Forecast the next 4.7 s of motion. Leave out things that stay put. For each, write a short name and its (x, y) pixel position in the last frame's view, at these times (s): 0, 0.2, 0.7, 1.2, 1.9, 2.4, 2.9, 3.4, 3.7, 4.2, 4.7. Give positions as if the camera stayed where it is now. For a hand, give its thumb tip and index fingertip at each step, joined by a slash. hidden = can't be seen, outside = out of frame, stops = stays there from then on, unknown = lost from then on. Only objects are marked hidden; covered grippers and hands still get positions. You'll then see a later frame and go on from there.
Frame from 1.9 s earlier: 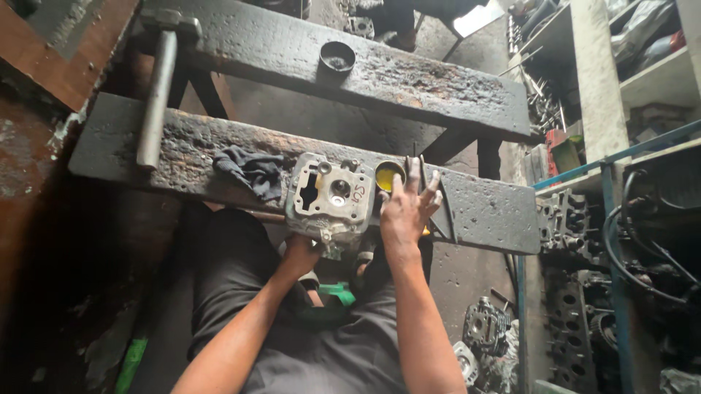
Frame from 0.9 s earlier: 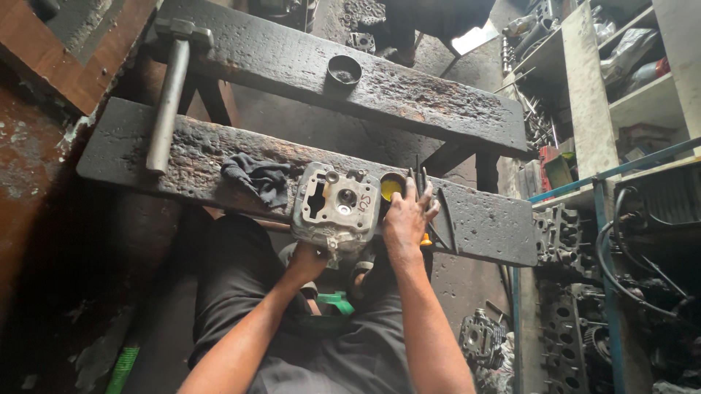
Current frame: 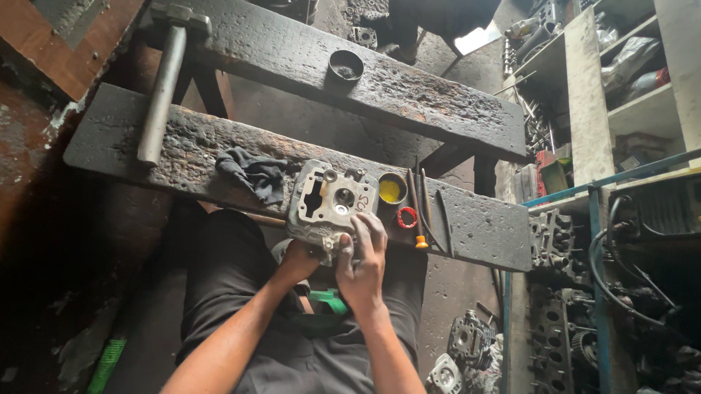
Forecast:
small silver engine valve: (341, 209) (338, 210) (340, 206) (342, 207) (337, 205) (338, 205) (339, 203) (341, 202) (337, 201) (329, 200) (331, 202)
left hand: (321, 254)/(321, 237) (322, 251)/(324, 236) (318, 252)/(324, 239) (322, 252)/(326, 238) (320, 249)/(320, 233) (320, 249)/(322, 233) (321, 252)/(321, 242) (309, 258)/(311, 247) (312, 262)/(314, 250) (316, 252)/(315, 243) (304, 232)/(302, 222)
right hand: (346, 239)/(353, 219) (347, 240)/(350, 216) (350, 239)/(347, 216) (335, 236)/(342, 209) (347, 234)/(358, 206) (337, 239)/(345, 211) (293, 219)/(315, 191) (236, 198)/(256, 177) (251, 266)/(246, 244) (327, 259)/(330, 250) (318, 258)/(317, 248)

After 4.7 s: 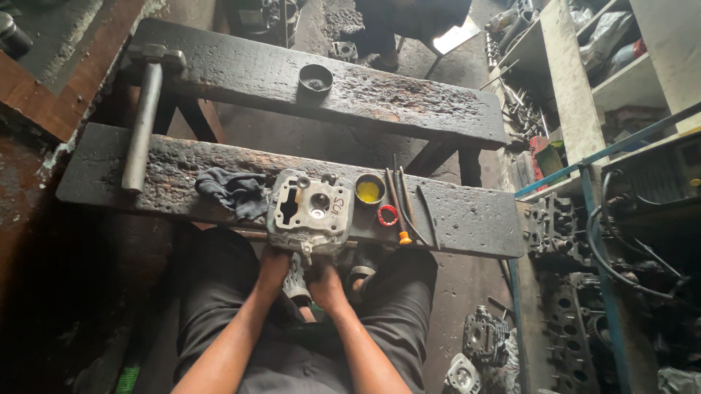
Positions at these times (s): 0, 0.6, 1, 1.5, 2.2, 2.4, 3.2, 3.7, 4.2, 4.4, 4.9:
left hand: (293, 246)/(291, 236) (289, 243)/(289, 237) (290, 243)/(289, 237) (297, 251)/(299, 244) (298, 253)/(303, 247) (298, 252)/(303, 245) (303, 252)/(307, 243) (301, 253)/(303, 242) (303, 255)/(305, 245) (308, 256)/(306, 243) (308, 256)/(306, 253)

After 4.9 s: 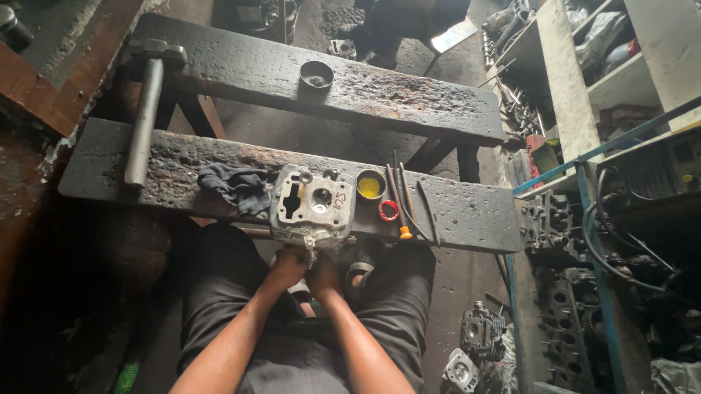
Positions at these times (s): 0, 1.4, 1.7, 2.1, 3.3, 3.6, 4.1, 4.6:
left hand: (310, 252)/(307, 249) (308, 254)/(307, 248) (309, 257)/(307, 252) (301, 248)/(309, 254) (296, 266)/(308, 267) (298, 251)/(309, 253) (299, 258)/(311, 261) (297, 268)/(308, 267)
right hand: (306, 268)/(316, 254) (313, 261)/(322, 258) (321, 257)/(329, 252) (332, 233)/(333, 227) (314, 226)/(311, 222) (299, 252)/(295, 246) (313, 240)/(306, 237) (312, 242)/(301, 238)

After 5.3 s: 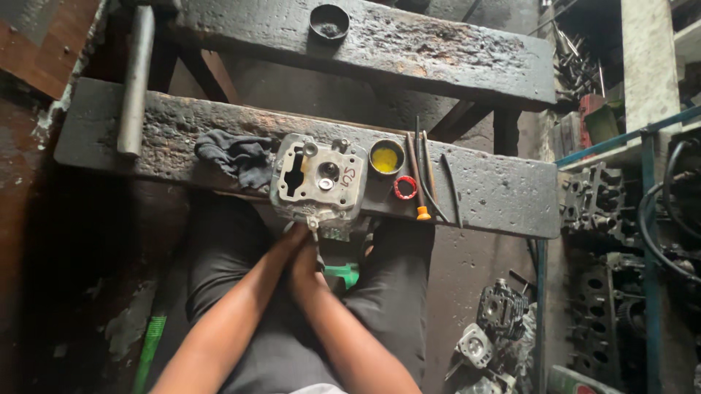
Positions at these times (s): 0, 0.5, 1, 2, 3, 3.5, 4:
left hand: (312, 221)/(319, 217) (310, 219)/(318, 216) (306, 227)/(315, 224) (307, 240)/(318, 240) (309, 239)/(320, 239) (307, 233)/(318, 233) (311, 224)/(321, 225)
right hand: (309, 224)/(304, 217) (312, 222)/(310, 213) (326, 207)/(324, 198) (327, 206)/(326, 200) (316, 217)/(318, 211) (327, 207)/(321, 202) (316, 220)/(313, 214)

